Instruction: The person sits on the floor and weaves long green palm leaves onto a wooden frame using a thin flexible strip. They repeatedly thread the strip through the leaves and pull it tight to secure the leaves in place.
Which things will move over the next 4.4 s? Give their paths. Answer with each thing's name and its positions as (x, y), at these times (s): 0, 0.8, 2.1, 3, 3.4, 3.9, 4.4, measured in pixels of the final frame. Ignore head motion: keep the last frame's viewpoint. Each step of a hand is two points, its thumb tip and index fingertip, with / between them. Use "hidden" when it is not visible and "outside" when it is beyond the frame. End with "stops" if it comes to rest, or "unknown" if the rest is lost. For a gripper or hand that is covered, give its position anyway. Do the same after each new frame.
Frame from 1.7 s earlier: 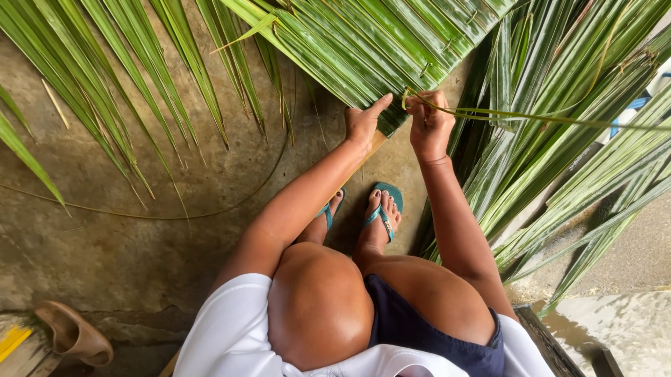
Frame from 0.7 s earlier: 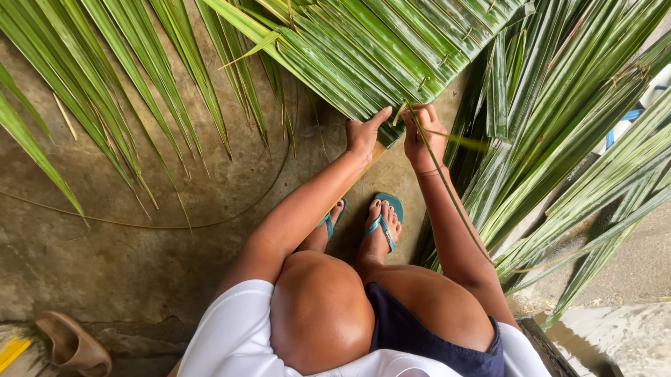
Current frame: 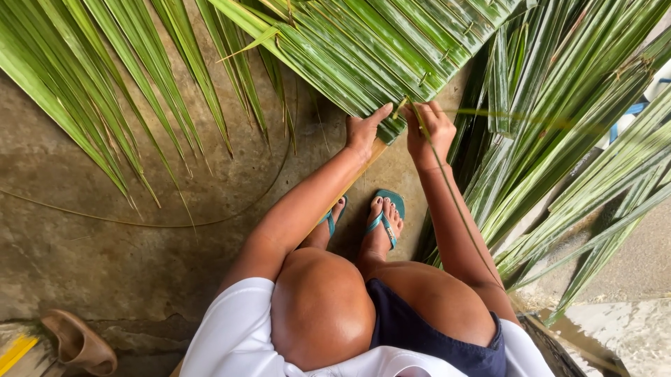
thin flexible weaving strip: (446, 180) (472, 140) (471, 144) stops
left hand: (391, 110)/(376, 109) (414, 99)/(386, 112) (412, 97)/(389, 113) (406, 103)/(389, 100) (408, 101)/(391, 98) (415, 96)/(398, 107) (410, 102)/(392, 99)
right hand: (401, 105)/(404, 108) (395, 104)/(402, 103) (397, 110)/(391, 113) (396, 114)/(390, 115) (398, 118)/(392, 118) (397, 122)/(391, 122) (404, 124)/(398, 123)

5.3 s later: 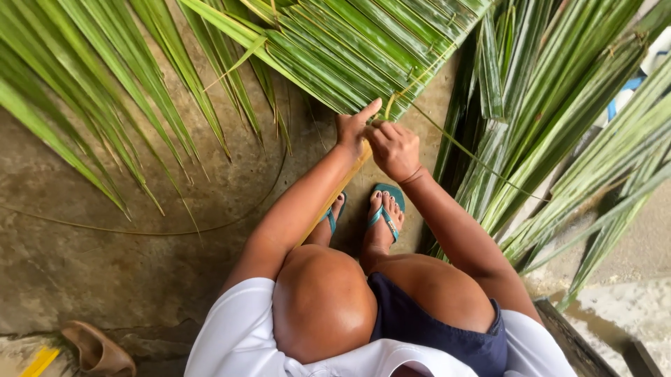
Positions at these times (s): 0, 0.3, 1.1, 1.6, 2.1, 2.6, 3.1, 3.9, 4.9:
woven palm leaf panel on wooden slat: (365, 49) (369, 48) (368, 33) (355, 47) (356, 52) (363, 50) (361, 54) (359, 55) (356, 58)
thin flexible weaving strip: (456, 141) (438, 144) (340, 42) (380, 65) (346, 85) (337, 110) (327, 178) (315, 183) (258, 188)
left hand: (381, 106)/(371, 120) (384, 107)/(370, 115) (381, 96)/(376, 108) (375, 100)/(367, 115) (376, 104)/(369, 111) (381, 110)/(367, 119) (385, 104)/(362, 110) stops
right hand: (370, 131)/(370, 133) (351, 171)/(350, 171) outside (365, 21)/(359, 33) (374, 46)/(375, 12) (352, 148)/(344, 142) (330, 224)/(327, 226) (335, 211)/(324, 207) (336, 188)/(332, 182)

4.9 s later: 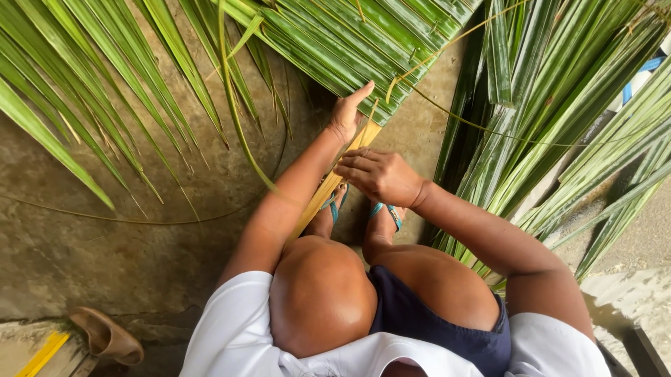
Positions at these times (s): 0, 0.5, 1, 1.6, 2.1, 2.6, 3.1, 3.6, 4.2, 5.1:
thin flexible weaving strip: (262, 176) (255, 175) (276, 166) (279, 220) (280, 190) (285, 164) (358, 112) (295, 176) (354, 219) (284, 216)
left hand: (377, 88)/(371, 93) (386, 82)/(369, 94) (382, 93)/(363, 106) (373, 114)/(368, 128) (362, 110)/(351, 125) (379, 87)/(369, 97) (388, 85)/(364, 92) (381, 85)/(376, 102) (380, 86)/(367, 88) (380, 86)/(371, 94)
right hand: (343, 176)/(338, 170) (409, 80)/(398, 78) (417, 82)/(408, 90) (402, 71)/(406, 78) (403, 97)/(413, 97) (392, 94)/(391, 103) (365, 119)/(362, 121) (355, 138)/(347, 130) (356, 198)/(339, 202) (384, 86)/(398, 68)

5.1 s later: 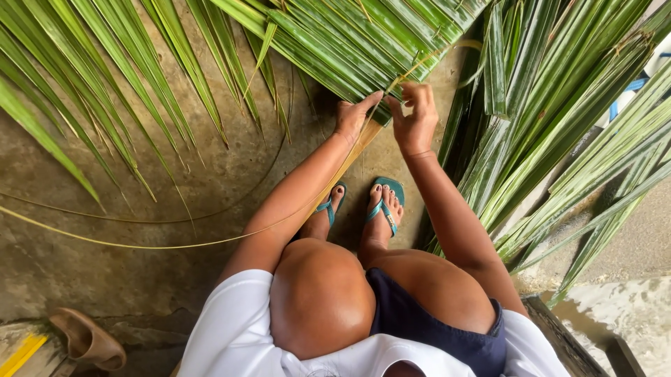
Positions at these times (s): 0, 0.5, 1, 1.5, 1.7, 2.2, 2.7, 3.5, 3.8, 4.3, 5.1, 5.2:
thin flexible weaving strip: (283, 220) (284, 216) (283, 217) (283, 220) (283, 219) (285, 220) (282, 217) (281, 222) (281, 223) (288, 182) (366, 102) (370, 106)
left hand: (380, 95)/(371, 101) (381, 90)/(370, 102) (387, 96)/(371, 107) (377, 85)/(369, 99) (376, 80)/(369, 98) (388, 97)/(375, 99) (377, 93)/(365, 102) (382, 95)/(367, 99) (383, 84)/(374, 98) (381, 89)/(367, 94) (383, 92)/(374, 110) (383, 95)/(374, 107)
right hand: (386, 95)/(401, 78) (413, 94)/(422, 79) (392, 89)/(399, 88) (378, 106)/(377, 104) (376, 106)/(374, 104) (373, 117)/(369, 113) (422, 89)/(427, 81) (396, 97)/(397, 98) (373, 128)/(363, 122) (336, 175)/(335, 176) (348, 120)/(355, 148) (348, 122)/(356, 153)

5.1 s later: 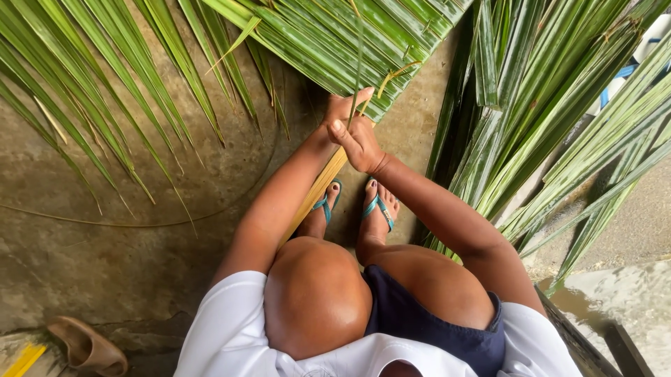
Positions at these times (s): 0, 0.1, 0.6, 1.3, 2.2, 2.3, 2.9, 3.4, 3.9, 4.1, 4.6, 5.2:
woven palm leaf panel on wooden slat: (356, 35) (357, 34) (353, 34) (351, 34) (352, 37) (352, 36) (351, 38) (349, 46) (358, 7) stops
thin flexible weaving strip: (354, 99) (359, 103) (340, 138) (371, 123) (367, 122) (366, 120) (342, 205) (476, 162) (530, 151) stops
long green palm leaf: hidden hidden hidden hidden hidden hidden hidden hidden hidden (605, 174) (631, 208) (623, 195)
left hand: (372, 89)/(364, 108) (372, 92)/(364, 104) (372, 90)/(359, 86) (371, 94)/(358, 96) (372, 90)/(361, 89) (372, 90)/(361, 89) (356, 82)/(354, 100) (362, 106)/(361, 121) (349, 142)/(362, 134) (349, 139)/(362, 131) (348, 141)/(350, 126) (345, 156)/(351, 155)
right hand: (336, 118)/(344, 146) (336, 120)/(345, 151) (308, 171)/(329, 202) (325, 153)/(332, 189) (315, 164)/(328, 200) (315, 164)/(328, 200) (309, 196)/(315, 152) (449, 170)/(455, 155) (526, 154)/(533, 144) (515, 139)/(532, 141) (537, 138)/(525, 149) (503, 94)/(523, 98)

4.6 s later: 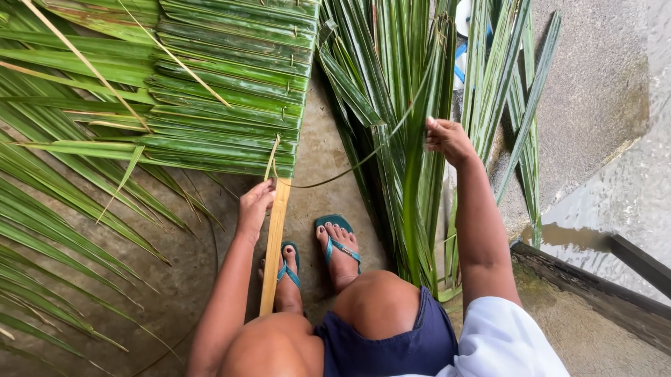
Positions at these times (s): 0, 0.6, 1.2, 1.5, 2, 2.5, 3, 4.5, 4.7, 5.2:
long folded green palm leaf: hidden (417, 139) (457, 158) (470, 194) (371, 183) (356, 193) (360, 199) (360, 186) (359, 189) (357, 183)
long pale green palm leaf: hidden hidden hidden hidden hidden (417, 132) (450, 69) (378, 151) stops
left hand: (276, 193)/(273, 179) (272, 209)/(276, 206) (332, 220)/(339, 223) (374, 204)/(375, 192) (371, 164)/(362, 151) (345, 171)/(335, 167) (343, 169)/(334, 171) (358, 177)/(344, 156) (356, 186)/(344, 159) (345, 167)/(339, 167)
right hand: (428, 115)/(425, 128) (386, 93)/(403, 89) (443, 104)/(458, 91) (430, 157)/(445, 144) (368, 181)/(362, 182) (383, 89)/(404, 85) (453, 85)/(450, 87) (364, 189)/(362, 185) (365, 191)/(359, 186) (392, 162)/(391, 158)

